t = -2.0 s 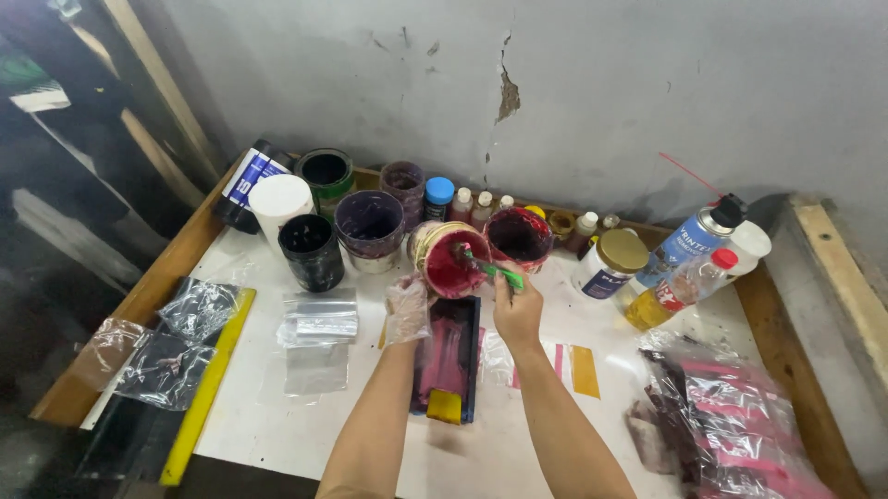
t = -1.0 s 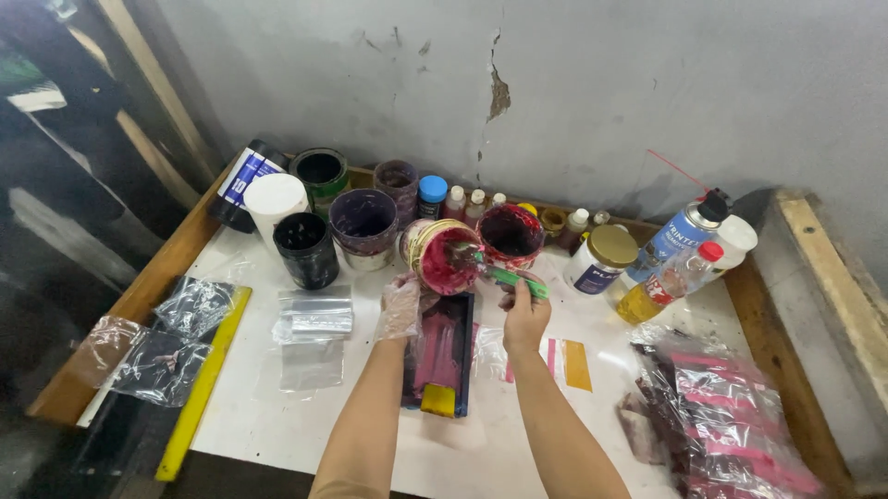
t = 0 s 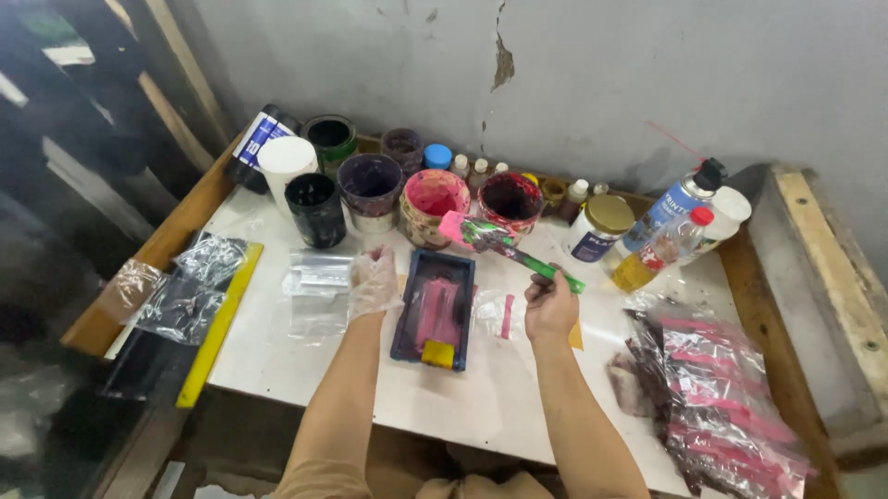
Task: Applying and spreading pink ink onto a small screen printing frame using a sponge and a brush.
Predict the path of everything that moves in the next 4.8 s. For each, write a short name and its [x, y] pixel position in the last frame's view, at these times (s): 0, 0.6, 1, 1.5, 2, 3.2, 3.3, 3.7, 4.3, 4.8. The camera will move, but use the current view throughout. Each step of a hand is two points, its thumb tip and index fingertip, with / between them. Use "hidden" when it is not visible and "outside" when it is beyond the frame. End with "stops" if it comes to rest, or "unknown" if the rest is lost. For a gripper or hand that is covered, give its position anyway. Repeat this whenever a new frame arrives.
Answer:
green-handled ink brush: [509, 251] [490, 303] [481, 306] [481, 305] [481, 307] [486, 299] [482, 304] [483, 303] [487, 299] [489, 299]
left hand: [389, 246]/[388, 255] [407, 311]/[400, 308] [408, 319]/[403, 308] [410, 321]/[403, 303] [403, 322]/[405, 308] [408, 320]/[404, 303] stops
right hand: [558, 271]/[555, 267] [523, 317]/[519, 309] [513, 323]/[509, 315] [511, 322]/[506, 315] [511, 321]/[506, 314] [519, 317]/[515, 309] [517, 317]/[513, 310] [515, 315]/[511, 307] [521, 315]/[517, 305] [522, 314]/[519, 304]

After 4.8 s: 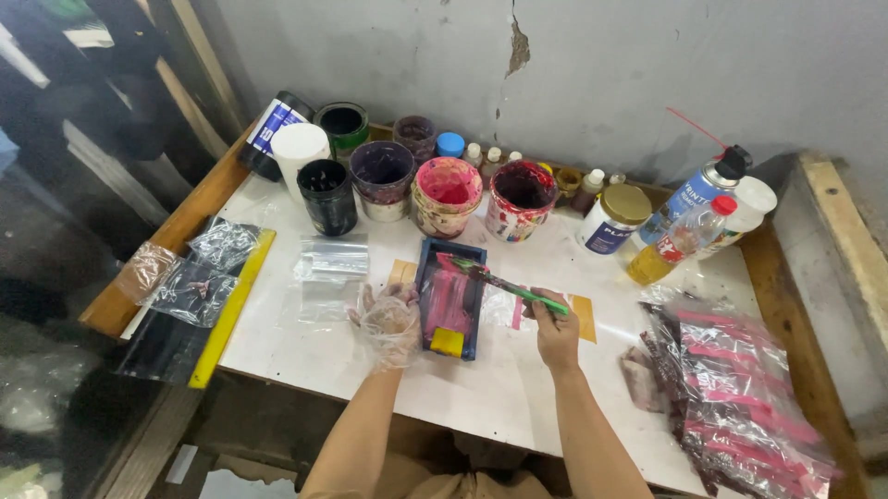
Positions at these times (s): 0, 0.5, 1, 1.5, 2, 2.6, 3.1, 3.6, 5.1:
green-handled ink brush: [501, 283] [500, 285] [500, 284] [503, 281] [503, 285] [505, 282] [506, 283] [507, 283] [481, 199]
right hand: [534, 299]/[531, 289] [534, 300]/[531, 290] [534, 300]/[531, 291] [538, 299]/[535, 290] [539, 301]/[535, 292] [542, 301]/[537, 291] [543, 301]/[540, 291] [542, 301]/[538, 292] [498, 206]/[499, 198]

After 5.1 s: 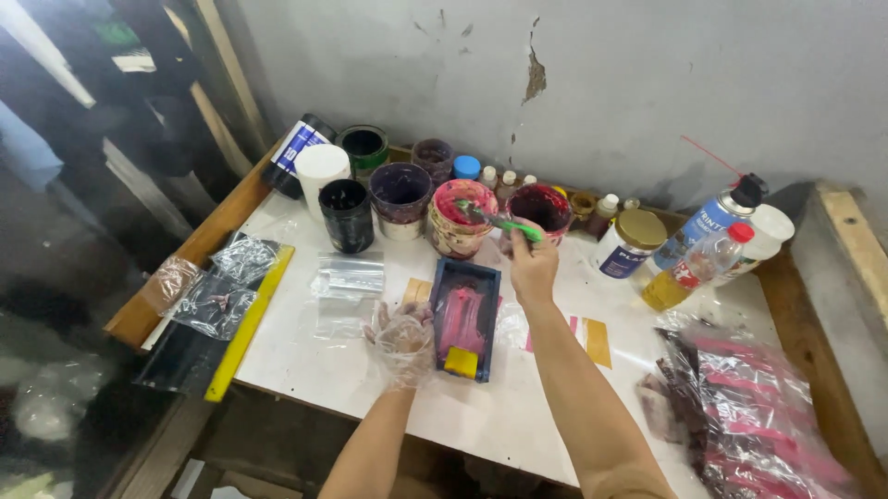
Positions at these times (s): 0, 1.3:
green-handled ink brush: [497, 222] [482, 204]
right hand: [515, 229]/[516, 222] [466, 351]/[467, 346]

